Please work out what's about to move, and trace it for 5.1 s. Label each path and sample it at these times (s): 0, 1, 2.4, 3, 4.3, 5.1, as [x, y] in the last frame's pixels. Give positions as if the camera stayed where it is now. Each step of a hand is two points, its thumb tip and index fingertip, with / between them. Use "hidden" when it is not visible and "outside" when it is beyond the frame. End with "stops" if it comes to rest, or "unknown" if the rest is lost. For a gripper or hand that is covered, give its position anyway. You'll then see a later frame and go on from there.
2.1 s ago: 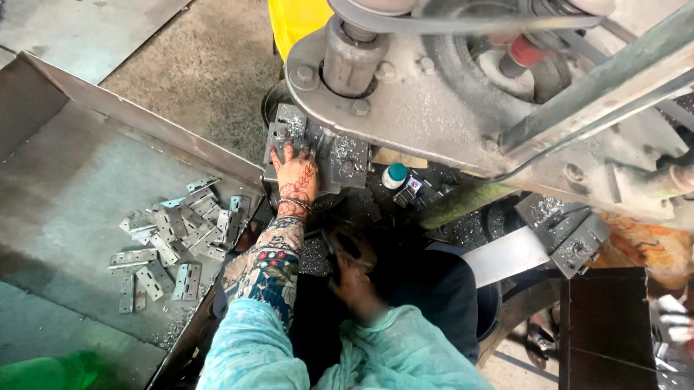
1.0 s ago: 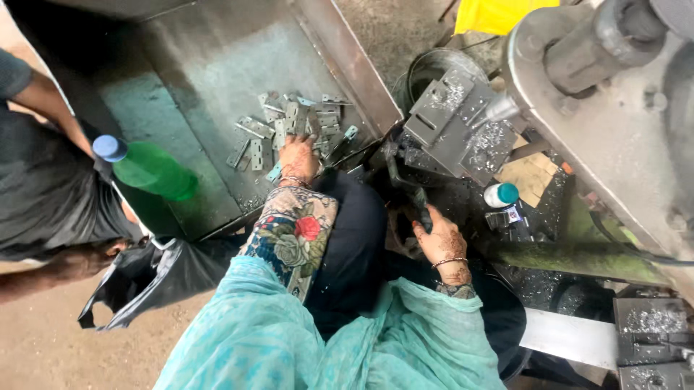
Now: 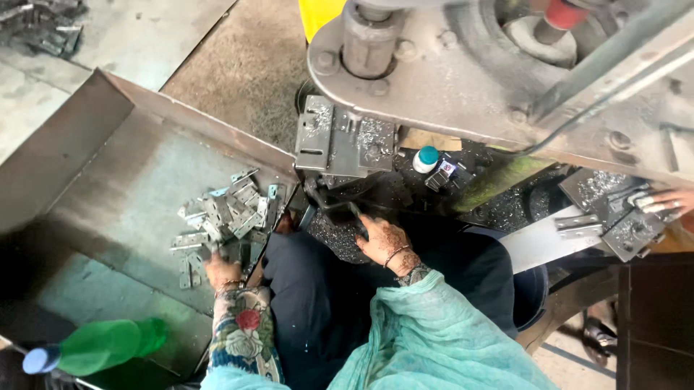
dark metal lever handle: [354, 210] [358, 219] [364, 228] [362, 228] [362, 239] [385, 218]
steel hinge: [217, 251] [346, 160] [349, 137] [348, 131] [343, 135] [360, 156]
left hand: [239, 260]/[217, 246] [344, 179]/[336, 169] [341, 156]/[344, 144] [341, 151]/[341, 140] [348, 153]/[346, 139] [365, 178]/[362, 172]
right hand: [357, 239]/[359, 215] [357, 249]/[360, 222] [365, 262]/[373, 225] [361, 257]/[369, 221] [364, 265]/[371, 235] [383, 233]/[384, 212]

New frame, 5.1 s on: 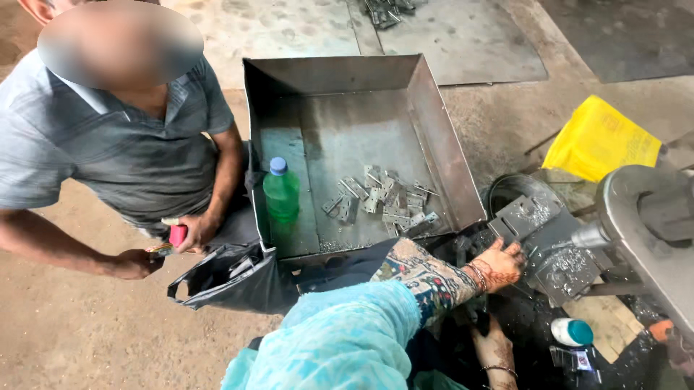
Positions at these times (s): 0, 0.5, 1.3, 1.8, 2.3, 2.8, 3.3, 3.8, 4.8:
dark metal lever handle: [480, 314] [485, 307] [494, 283] [501, 264] [466, 293] [459, 301] [456, 306] [447, 312] [478, 287]
steel hinge: [530, 255] [542, 248] [551, 284] [525, 235] [525, 230] [532, 231] [540, 224] [543, 231] hidden
left hand: [508, 272]/[510, 265] [520, 270]/[524, 264] [525, 265]/[534, 260] [498, 254]/[516, 235] [512, 247]/[505, 239] [517, 236]/[522, 234] [518, 237]/[518, 233] [529, 242]/[547, 229] [380, 204]/[378, 185]
right hand: [467, 321]/[483, 308] [474, 318]/[492, 304] [554, 302]/[565, 301] [496, 280]/[509, 266] [444, 318]/[473, 302] [438, 326]/[469, 309] [435, 319]/[469, 304] [426, 324]/[465, 310] [457, 315]/[481, 298]

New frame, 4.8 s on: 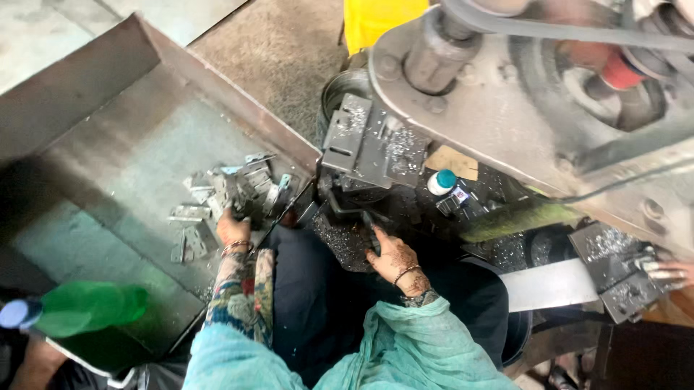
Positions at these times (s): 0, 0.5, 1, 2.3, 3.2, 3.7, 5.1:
dark metal lever handle: [365, 219] [361, 222] [360, 225] [361, 227] [361, 250] [359, 217] hidden
steel hinge: [234, 204] [366, 161] [367, 146] [371, 138] [373, 141] [370, 137] [378, 180]
left hand: [250, 214]/[234, 200] [357, 195]/[369, 168] [361, 172]/[356, 159] [355, 156]/[358, 147] [363, 156]/[365, 145] [356, 170]/[355, 157] [362, 327]/[379, 308]
right hand: [367, 253]/[374, 224] [362, 252]/[368, 226] [361, 254]/[370, 226] [360, 257]/[371, 228] [358, 271]/[371, 240] [362, 247]/[368, 226] [540, 336]/[532, 320]

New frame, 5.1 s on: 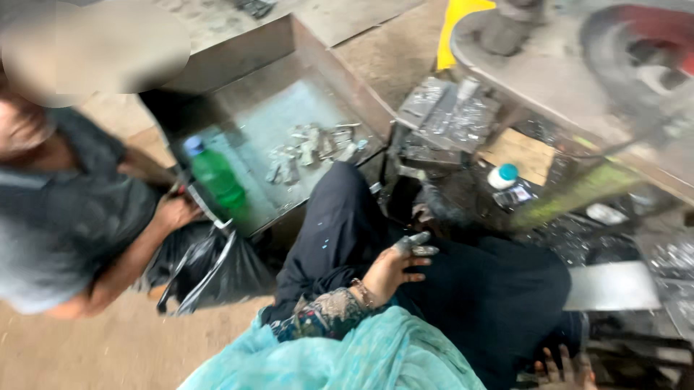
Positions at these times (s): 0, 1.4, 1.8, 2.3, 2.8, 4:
steel hinge: [442, 114] [442, 114] [442, 114] [442, 114] [442, 114] [447, 142]
left hand: [405, 246]/[422, 241] [395, 175]/[397, 173] [391, 174]/[393, 172] [389, 205]/[397, 194] [404, 176]/[409, 169] [420, 168]/[423, 155]
right hand: [586, 345]/[581, 333] [559, 328]/[580, 304] [456, 244]/[459, 227] [434, 248]/[436, 243] [457, 244]/[458, 233] [452, 173]/[459, 163]

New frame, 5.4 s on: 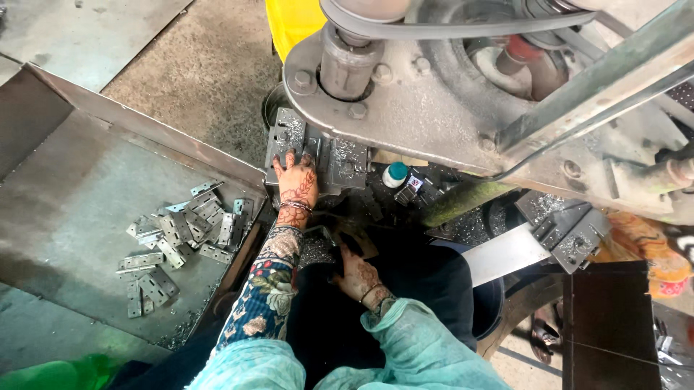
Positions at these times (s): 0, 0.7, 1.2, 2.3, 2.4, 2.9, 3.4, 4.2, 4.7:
dark metal lever handle: [332, 243] [332, 235] [335, 248] [320, 231] [312, 236] [311, 233] [319, 232] [327, 224] [332, 248]
steel hinge: hidden hidden hidden hidden hidden hidden [196, 208] [315, 163] [319, 138]
left hand: [310, 173]/[312, 162] [308, 163]/[309, 156] [312, 165]/[314, 148] [208, 239]/[197, 224] [216, 250]/[203, 235] [214, 240]/[202, 220] [200, 212]/[169, 197] [317, 186]/[309, 168] [311, 164]/[313, 152]
right hand: [333, 274]/[343, 239] [336, 266]/[344, 236] [336, 274]/[343, 237] [328, 261]/[331, 235] [321, 267]/[324, 241] [317, 267]/[322, 239] [323, 266]/[325, 236] [330, 256]/[334, 226] [332, 272]/[339, 235]

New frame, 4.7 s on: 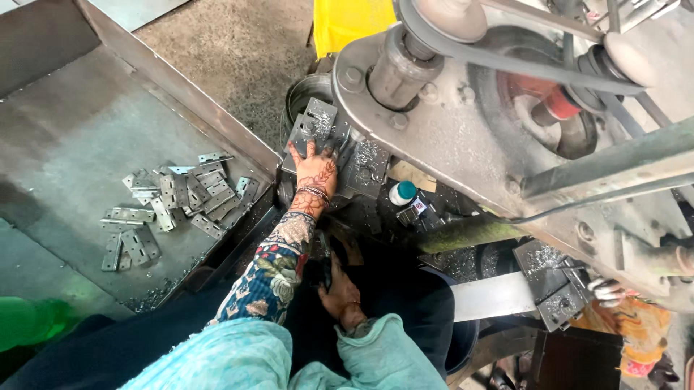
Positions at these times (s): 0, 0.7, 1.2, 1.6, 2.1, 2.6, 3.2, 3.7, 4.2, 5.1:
dark metal lever handle: [324, 256] [324, 257] [320, 256] [324, 241] [324, 241] [326, 242] [328, 242] [326, 250] [325, 259] [337, 234]
steel hinge: [343, 145] [345, 144] [344, 138] [341, 144] [327, 185] [346, 180] [341, 157] [343, 140] [347, 144] hidden
left hand: [328, 168]/[333, 158] [332, 164]/[335, 153] [333, 156]/[338, 141] [331, 165]/[335, 150] [317, 205]/[321, 194] [319, 179]/[322, 161] [331, 173]/[331, 162] [330, 164]/[331, 160] [334, 158]/[337, 147] [298, 179]/[293, 154]
right hand: [319, 280]/[335, 244] [317, 287]/[333, 252] [315, 282]/[329, 248] [319, 271]/[330, 239] [323, 267]/[333, 237] [359, 194]/[366, 182] [325, 269]/[335, 234] [318, 284]/[334, 247] [321, 288]/[335, 254] [343, 269]/[349, 240]

